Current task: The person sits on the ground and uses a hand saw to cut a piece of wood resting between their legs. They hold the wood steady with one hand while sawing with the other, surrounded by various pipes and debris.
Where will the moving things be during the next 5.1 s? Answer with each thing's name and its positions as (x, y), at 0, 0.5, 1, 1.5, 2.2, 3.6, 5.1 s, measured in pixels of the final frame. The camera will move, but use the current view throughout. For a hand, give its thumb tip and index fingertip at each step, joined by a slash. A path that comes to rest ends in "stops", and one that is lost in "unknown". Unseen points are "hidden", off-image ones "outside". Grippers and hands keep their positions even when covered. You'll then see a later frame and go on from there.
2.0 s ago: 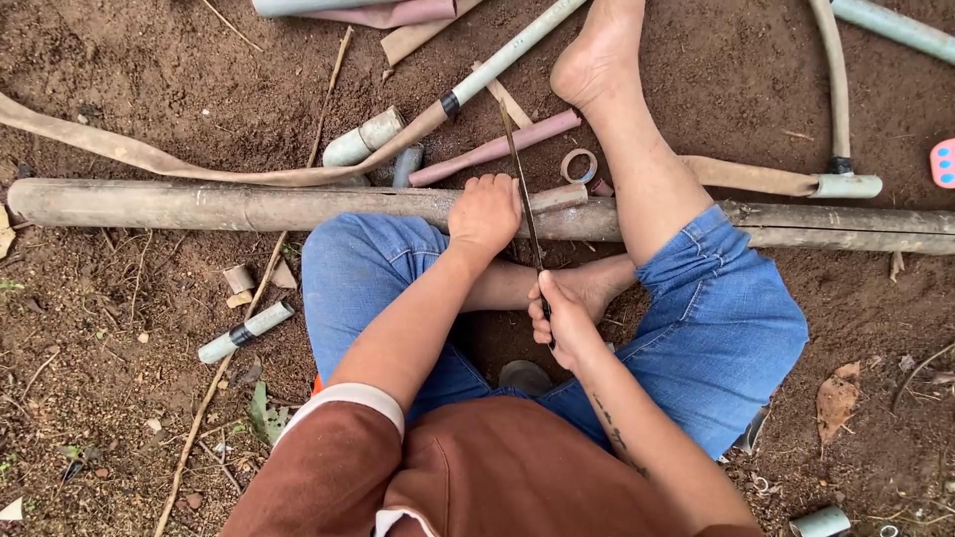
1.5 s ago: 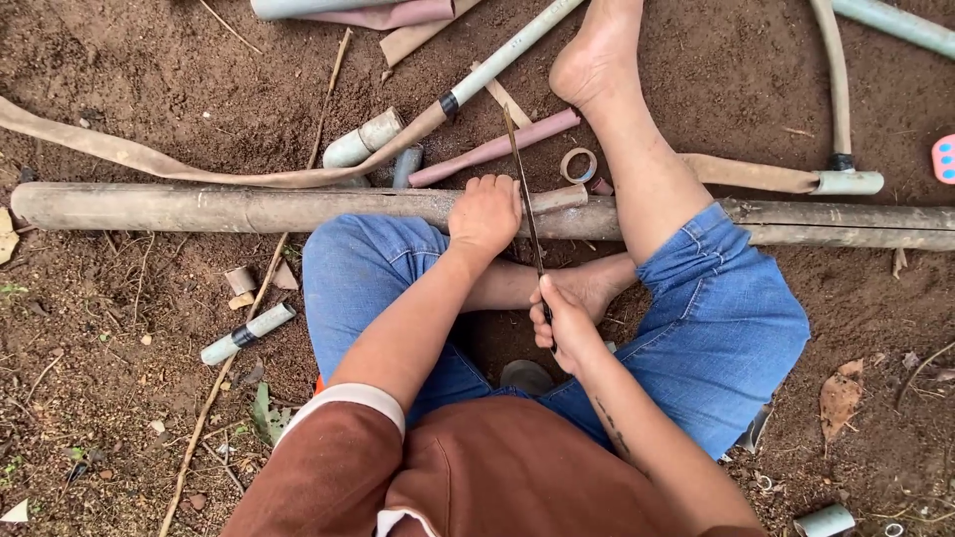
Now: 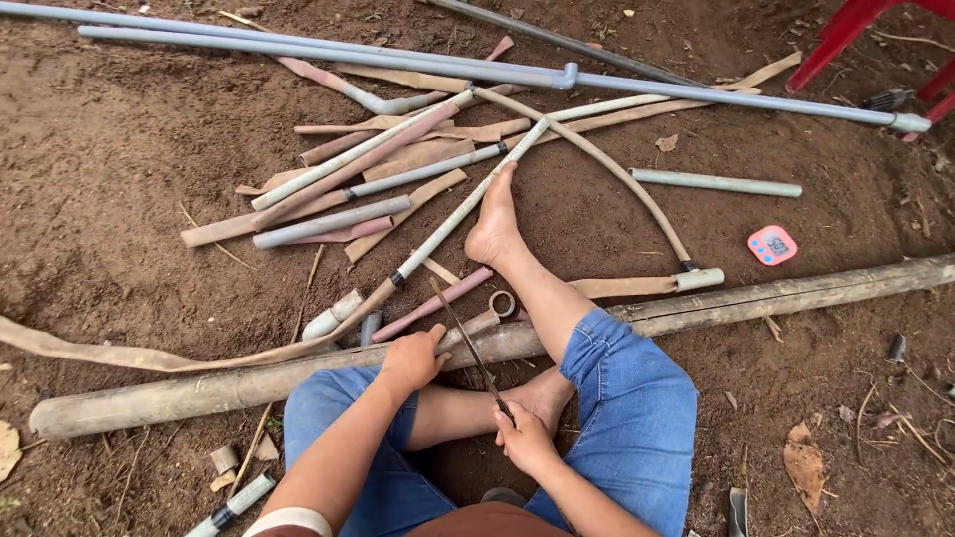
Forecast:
thin hand saw: (473, 352) (481, 358) (476, 360) (473, 358) (473, 360) (464, 350) (456, 330)
short brownish pipe piece: (463, 331) (468, 346) (472, 352) (471, 347) (475, 346) (473, 344) (469, 334)
left hand: (442, 355)/(433, 340) (448, 373)/(436, 358) (455, 376)/(439, 364) (456, 370)/(437, 366) (457, 374)/(439, 366) (452, 375)/(438, 364) (449, 359)/(437, 354)
right hand: (499, 415)/(493, 409) (510, 422)/(504, 423) (513, 426)/(514, 403) (508, 417)/(512, 407) (510, 425)/(513, 417) (497, 409)/(499, 398) (490, 389)/(491, 370)

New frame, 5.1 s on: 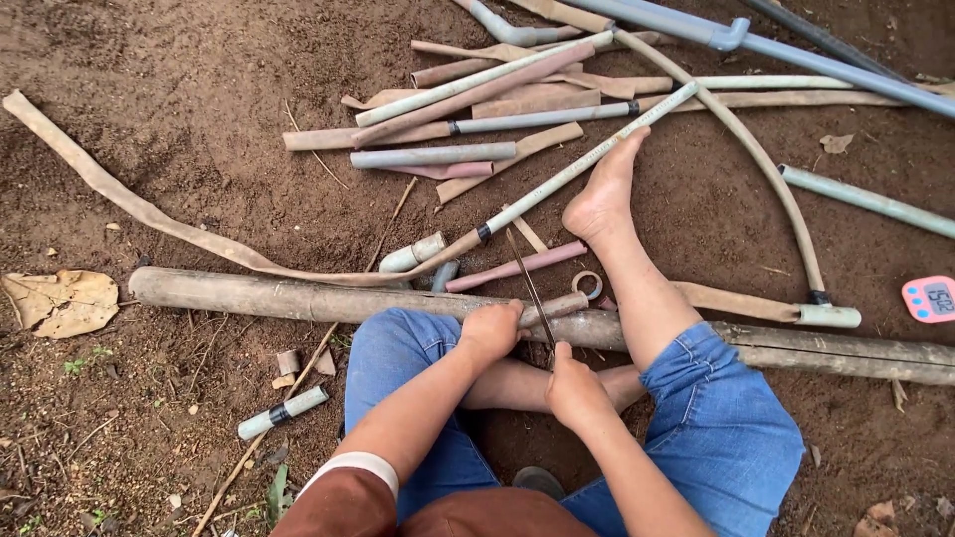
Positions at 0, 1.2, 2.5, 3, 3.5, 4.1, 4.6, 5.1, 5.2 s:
thin hand saw: (537, 303) (550, 322) (535, 298) (542, 308) (542, 306) (537, 309) (534, 319) stops
short brownish pipe piece: (549, 310) (552, 305) (549, 307) (553, 305) (554, 307) (552, 317) (551, 331) stops
left hand: (522, 330)/(510, 322) (527, 325)/(510, 316) (524, 327)/(508, 318) (523, 324)/(510, 316) (521, 326)/(509, 317) (517, 337)/(509, 330) (510, 345)/(506, 342) stops
right hand: (561, 375)/(565, 354) (580, 401)/(580, 384) (563, 372)/(565, 351) (575, 388)/(573, 371) (572, 385)/(571, 366) (560, 379)/(567, 359) (561, 390)/(566, 372) (559, 387)/(565, 366) (560, 396)/(566, 377)

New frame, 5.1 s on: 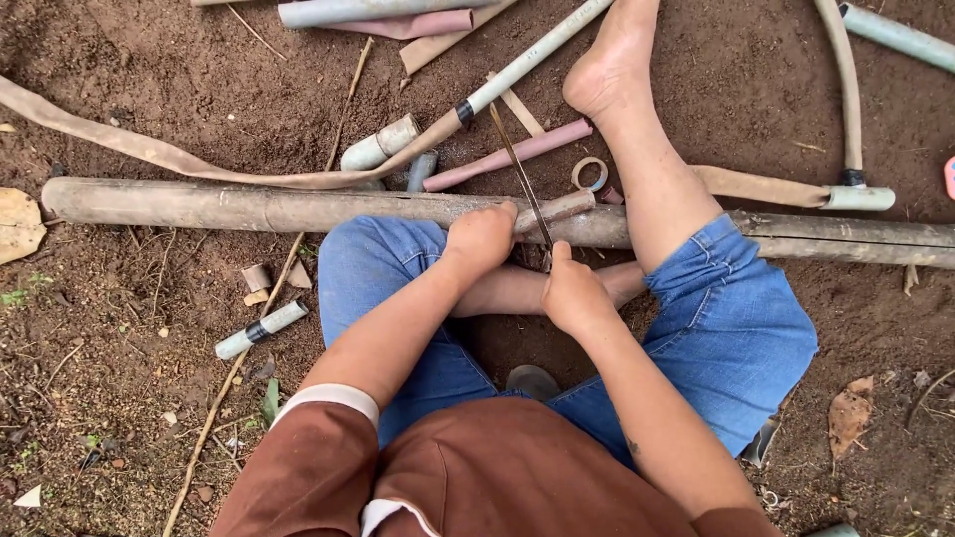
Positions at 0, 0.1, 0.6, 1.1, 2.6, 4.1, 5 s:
thin hand saw: (531, 197) (534, 204) (531, 203) (541, 225) (544, 234) (547, 243) (564, 233)
left hand: (505, 229)/(500, 225) (506, 230)/(500, 227) (505, 233)/(499, 229) (512, 240)/(501, 228) (512, 242)/(501, 229) (507, 242)/(501, 238) (519, 242)/(507, 224)
right hand: (559, 275)/(567, 250) (561, 285)/(567, 262) (557, 280)/(567, 257) (569, 302)/(573, 293) (573, 311)/(572, 297) (574, 324)/(579, 317) (578, 315)/(581, 309)

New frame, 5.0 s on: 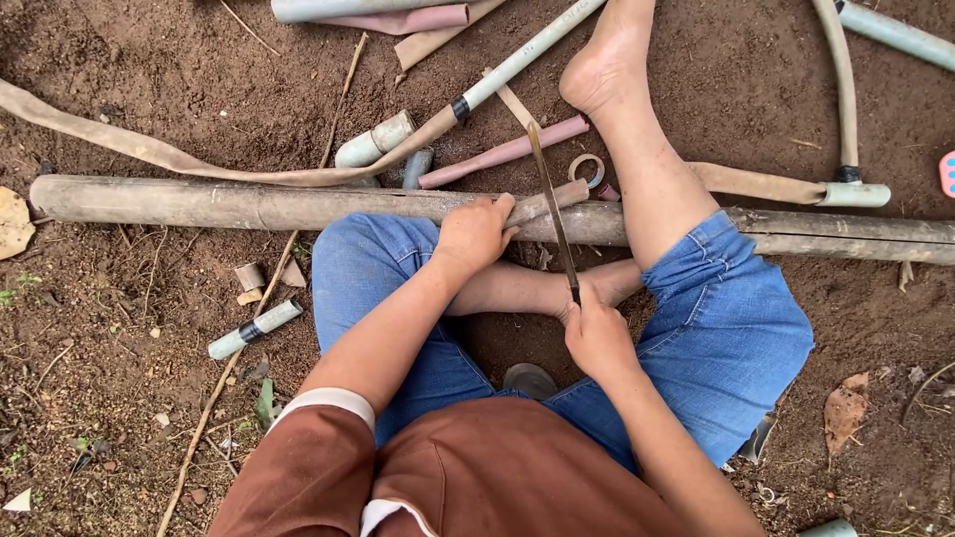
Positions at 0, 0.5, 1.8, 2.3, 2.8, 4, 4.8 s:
thin hand saw: (558, 224) (569, 203) (534, 209) (536, 179) (542, 178) (540, 171) (536, 146)
short brownish pipe piece: (545, 203) (543, 201) (546, 201) (542, 182) (532, 172) (546, 165) (549, 161)
left hand: (512, 233)/(500, 214) (521, 232)/(494, 216) (521, 228)/(494, 214) (512, 212)/(486, 197) (504, 201)/(482, 186) (505, 194)/(491, 181) (505, 191)/(491, 179)
right hand: (572, 306)/(575, 300) (578, 296)/(583, 275) (551, 273)/(558, 256) (556, 281)/(562, 259) (560, 274)/(565, 254) (562, 265)/(564, 243) (558, 233)/(559, 215)

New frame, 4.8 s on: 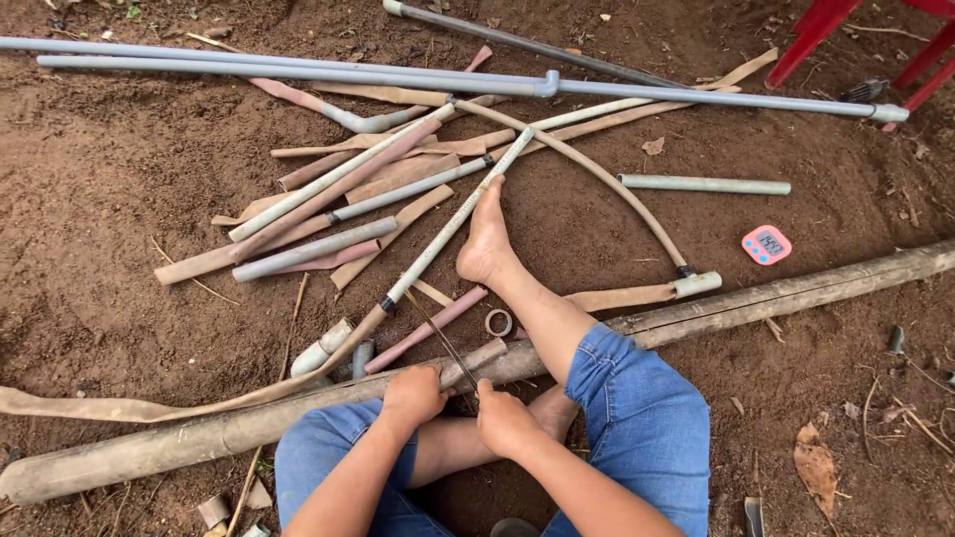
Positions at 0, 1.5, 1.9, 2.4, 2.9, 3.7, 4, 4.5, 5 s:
thin hand saw: (451, 351) (458, 358) (465, 367) (462, 366) (459, 365) (465, 371) (454, 353) (458, 366) (453, 360)
right hand: (489, 412)/(487, 398) (504, 418)/(499, 400) (504, 431)/(505, 419) (502, 432)/(501, 416) (500, 432)/(499, 420) (513, 454)/(511, 434) (493, 429)/(496, 411) stops

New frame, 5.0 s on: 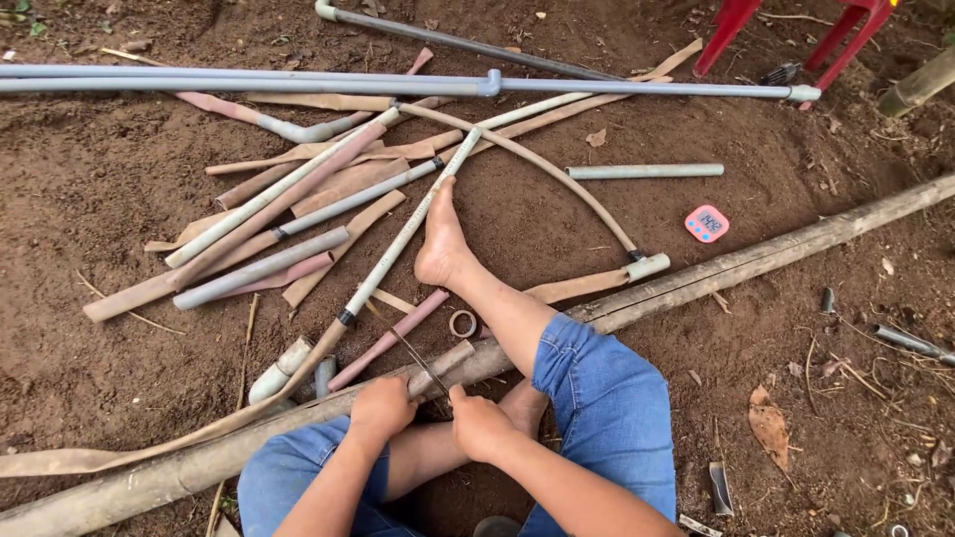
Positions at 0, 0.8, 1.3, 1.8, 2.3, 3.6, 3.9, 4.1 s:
thin hand saw: (416, 357) (427, 370) (431, 374) (428, 374) (444, 394) (428, 391) (444, 406) (445, 408)
short brownish pipe piece: (440, 367) (437, 363) (440, 367) (439, 370) (452, 386) (450, 399) stops
left hand: (407, 404)/(400, 396) (406, 400)/(396, 397) (411, 404)/(399, 405) (411, 408)/(401, 404) (418, 427)/(411, 422) (418, 441)/(410, 440) stops
right hand: (464, 417)/(462, 404) (479, 435)/(475, 419) (482, 441)/(480, 429) (481, 441)/(478, 427) (494, 455)/(499, 452) (468, 441)/(472, 437) (491, 469)/(494, 462) (490, 472)/(493, 464)

